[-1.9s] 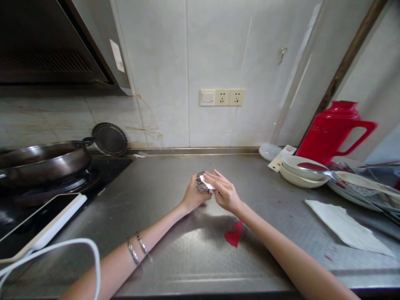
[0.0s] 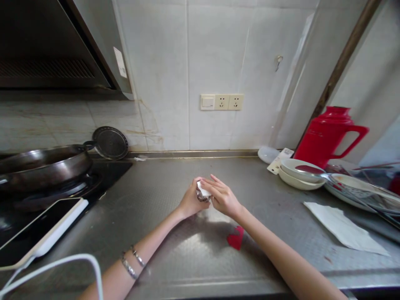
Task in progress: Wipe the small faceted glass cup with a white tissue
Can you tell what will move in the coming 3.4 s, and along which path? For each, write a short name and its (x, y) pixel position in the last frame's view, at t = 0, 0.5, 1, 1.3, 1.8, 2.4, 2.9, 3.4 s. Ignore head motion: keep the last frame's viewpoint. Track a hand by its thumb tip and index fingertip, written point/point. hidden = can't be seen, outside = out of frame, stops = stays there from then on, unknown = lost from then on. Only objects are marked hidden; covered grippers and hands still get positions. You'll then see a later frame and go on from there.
small white tissue: (203, 188) (208, 189) (207, 190) (202, 196) (202, 199) (209, 189) (208, 179) (211, 178)
left hand: (209, 203)/(204, 181) (212, 202)/(204, 181) (214, 201)/(207, 184) (213, 199)/(206, 186) (211, 196)/(204, 184) (214, 199)/(205, 185) (211, 191)/(209, 187) (213, 207)/(199, 171)
right hand: (214, 194)/(198, 187) (218, 193)/(202, 185) (218, 194)/(202, 187) (215, 198)/(199, 192) (212, 201)/(198, 196) (216, 193)/(204, 187) (206, 202)/(205, 175) (205, 197)/(204, 179)

